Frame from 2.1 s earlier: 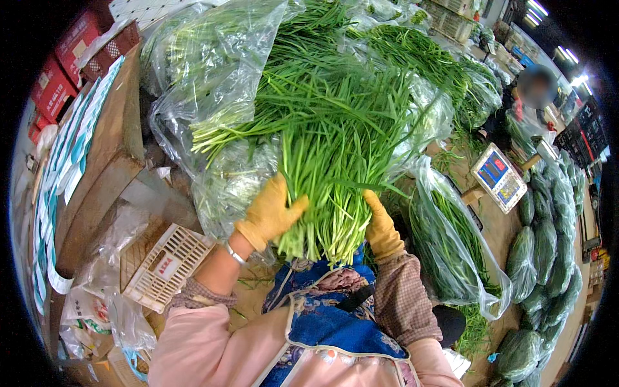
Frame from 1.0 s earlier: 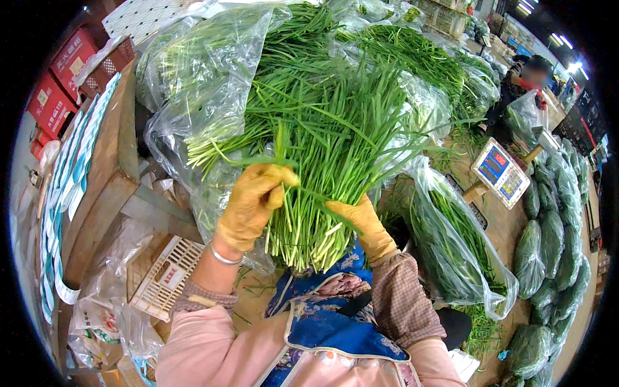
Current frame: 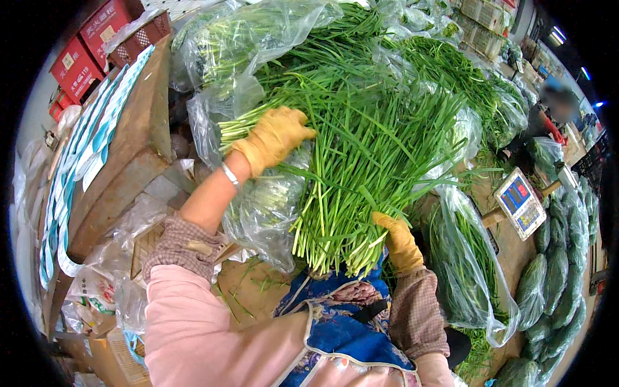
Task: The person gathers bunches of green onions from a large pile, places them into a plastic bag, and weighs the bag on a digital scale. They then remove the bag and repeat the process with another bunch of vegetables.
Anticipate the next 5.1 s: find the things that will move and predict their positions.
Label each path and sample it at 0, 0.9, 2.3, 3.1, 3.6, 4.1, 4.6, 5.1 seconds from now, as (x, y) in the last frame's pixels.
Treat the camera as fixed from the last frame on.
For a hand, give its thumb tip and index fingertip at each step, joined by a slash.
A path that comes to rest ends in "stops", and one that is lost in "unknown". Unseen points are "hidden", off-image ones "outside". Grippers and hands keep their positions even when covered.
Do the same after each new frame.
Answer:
left hand: (296, 138)/(308, 134) (266, 252)/(268, 255) (269, 305)/(275, 298) (248, 72)/(248, 76) (273, 254)/(269, 247) (290, 166)/(296, 163) (339, 220)/(336, 184) (269, 282)/(276, 267)
right hand: (379, 216)/(371, 209) (375, 216)/(373, 204) (346, 208)/(378, 181) (354, 216)/(377, 188) (353, 210)/(376, 183) (356, 208)/(375, 184) (352, 195)/(377, 174) (353, 194)/(361, 185)

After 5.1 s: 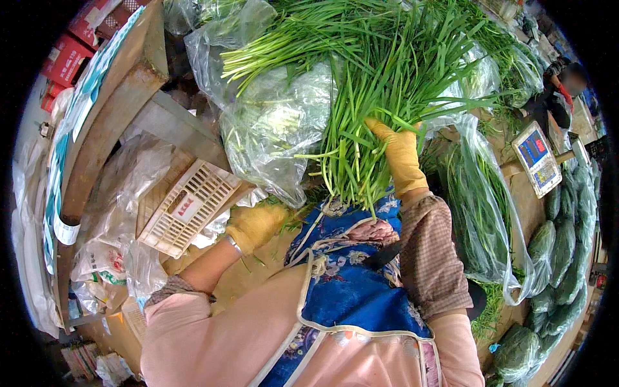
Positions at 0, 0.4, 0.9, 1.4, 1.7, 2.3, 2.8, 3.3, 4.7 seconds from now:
large bunch of green onions: (377, 102) (380, 101) (380, 101) (425, 124) (427, 151) (444, 160) (543, 171) (477, 193) (480, 214)
left hand: (280, 222)/(286, 205) (349, 174)/(329, 172) (302, 257)/(308, 246) (437, 182)/(419, 125) (429, 209)/(414, 151) (443, 215)/(420, 149) (532, 221)/(542, 188) (488, 228)/(487, 227) (463, 222)/(463, 222)
right hand: (370, 120)/(378, 112) (372, 122)/(384, 112) (372, 124)/(385, 110) (431, 156)/(409, 144) (434, 183)/(415, 171) (428, 196)/(421, 181) (529, 179)/(519, 158) (489, 228)/(489, 225) (499, 251)/(494, 248)

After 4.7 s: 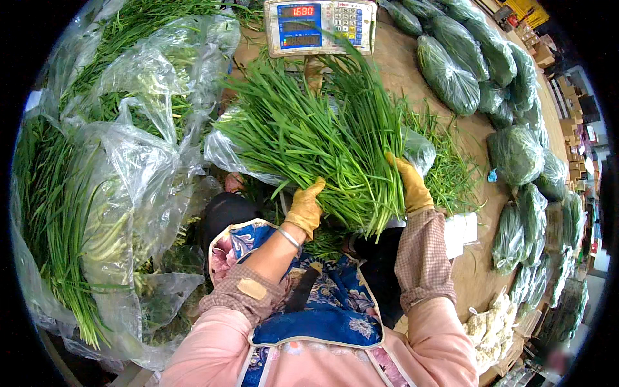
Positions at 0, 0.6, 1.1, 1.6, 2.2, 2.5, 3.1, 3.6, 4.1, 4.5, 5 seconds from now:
large bunch of green onions: (329, 150) (325, 141) (345, 129) (316, 140) (320, 135) (315, 133) (307, 129) (316, 131) (323, 133) (359, 137) (360, 147)
clear plastic bag: (319, 164) (319, 164) (319, 164) (319, 164) (319, 164) (319, 164) (319, 164) (319, 164) (319, 164) (319, 164) (393, 148)
left hand: (322, 180)/(324, 176) (323, 172)/(337, 170) (281, 156)/(314, 130) (356, 201)/(357, 195) (336, 163)/(351, 110) unknown
right hand: (390, 156)/(382, 156) (340, 202)/(354, 162) (331, 190)/(345, 98) (366, 171)/(360, 133) (370, 178)/(380, 128) (369, 154)/(362, 144) (347, 144)/(346, 138) (339, 147)/(336, 134) (534, 154)/(526, 142) (421, 180)/(434, 177) (444, 167)/(440, 165)

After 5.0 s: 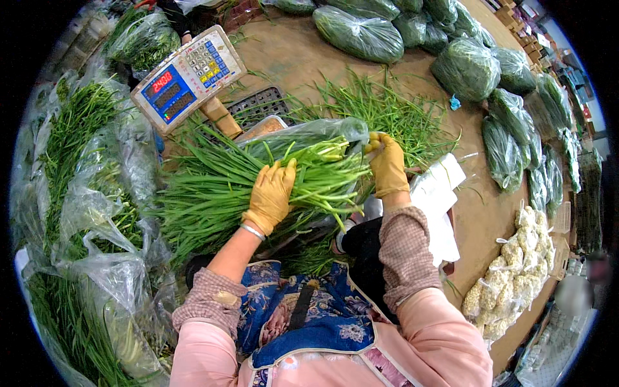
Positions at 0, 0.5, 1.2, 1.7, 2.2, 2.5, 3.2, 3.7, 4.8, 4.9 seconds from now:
large bunch of green onions: (256, 184) (246, 182) (233, 191) (228, 215) (221, 255) (227, 240) outside stops
clear plastic bag: (295, 160) (284, 193) (239, 214) (274, 195) (248, 204) (249, 198) (221, 201) (233, 189) stops
small bunch of green onions: (98, 367) (98, 367) (98, 367) (98, 367) (98, 367) (98, 367) (98, 367) outside (137, 355) (139, 360)
left hand: (294, 201)/(292, 159) (274, 159)/(281, 141) (302, 178)/(295, 144) (129, 191)/(114, 193) (142, 193)/(134, 193) (144, 183)/(124, 185) (128, 363)/(103, 369) (173, 386)/(162, 386) (179, 362)/(185, 347) (192, 348)/(193, 332)
right hand: (381, 132)/(377, 132) (371, 210)/(362, 209) (457, 81)/(406, 63) (459, 107)/(429, 92) (380, 108)/(371, 97) (383, 103)/(391, 87) (213, 198)/(206, 185) (184, 346)/(172, 333) (190, 335)/(186, 322) (195, 338)/(187, 324)

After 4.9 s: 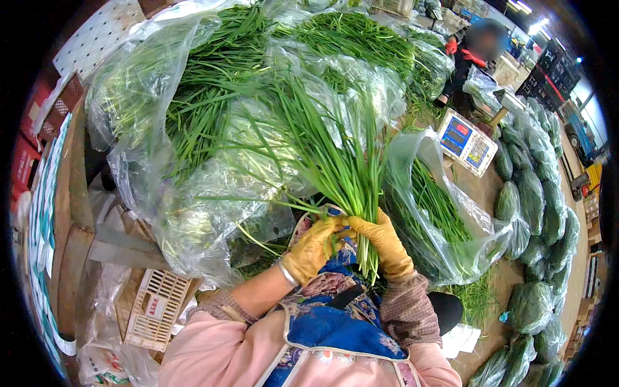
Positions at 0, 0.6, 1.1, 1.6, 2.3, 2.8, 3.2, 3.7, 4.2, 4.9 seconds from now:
clear plastic bag: (440, 211) (440, 211) (440, 211) (440, 211) (432, 219) (462, 214) (462, 214) (436, 209) (425, 189) (425, 189)
small bunch of green onions: (346, 169) (337, 166) (333, 159) (416, 177) (446, 181) (469, 208) (469, 208) (445, 203) (456, 214) (456, 214)
handful of green onions: hidden hidden hidden hidden hidden hidden hidden hidden (226, 92) (244, 110)
left hand: (330, 219)/(343, 216) (364, 226)/(364, 219) (353, 222)/(354, 217) (417, 220)/(426, 199) (403, 163)/(404, 152) (422, 192)/(427, 180) (427, 140)/(407, 105) (417, 138)/(416, 141) (206, 116)/(173, 97) (192, 132)/(194, 114)
right hand: (350, 220)/(351, 209) (377, 176)/(381, 166) (379, 194)/(373, 192) (404, 224)/(425, 180) (454, 227)/(460, 210) (489, 249)/(501, 240) (479, 278)/(494, 281) (471, 244)/(478, 235) (484, 244)/(493, 237) (493, 239)/(498, 228)

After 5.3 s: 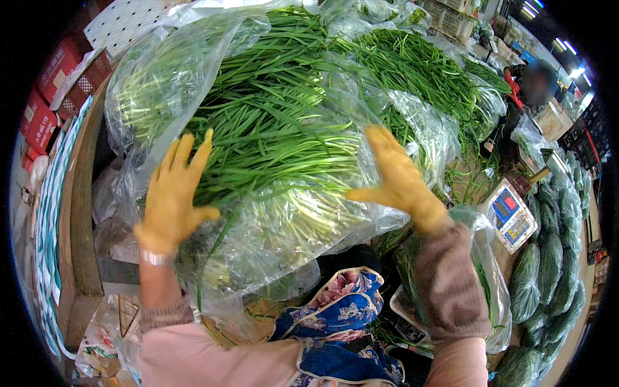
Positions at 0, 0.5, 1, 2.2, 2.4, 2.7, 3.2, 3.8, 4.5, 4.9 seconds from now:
clear plastic bag: (469, 276) (469, 276) (469, 276) (469, 276) (478, 302) (482, 301) (478, 289) (484, 325) (464, 325) (438, 314)
handful of green onions: (276, 160) (254, 219) (274, 242) (479, 274) (517, 256) (469, 273) (485, 287) (492, 320) (457, 332) hidden
left hand: (212, 206)/(212, 137) (308, 256)/(323, 238) (357, 294)/(363, 258) (477, 259)/(479, 249) (470, 290)/(477, 272) (464, 261)/(447, 232) (495, 213)/(501, 174) (464, 166)/(476, 166) (479, 313)/(473, 315) (452, 285)/(447, 284)
right hand: (358, 194)/(378, 135) (328, 234)/(345, 197) (347, 275)/(362, 230) (481, 310)/(492, 301) (493, 298)/(504, 289) (472, 314)/(475, 300) (495, 328)/(505, 334) (546, 350)/(543, 344) (502, 326)/(496, 313) (463, 331)/(461, 328)

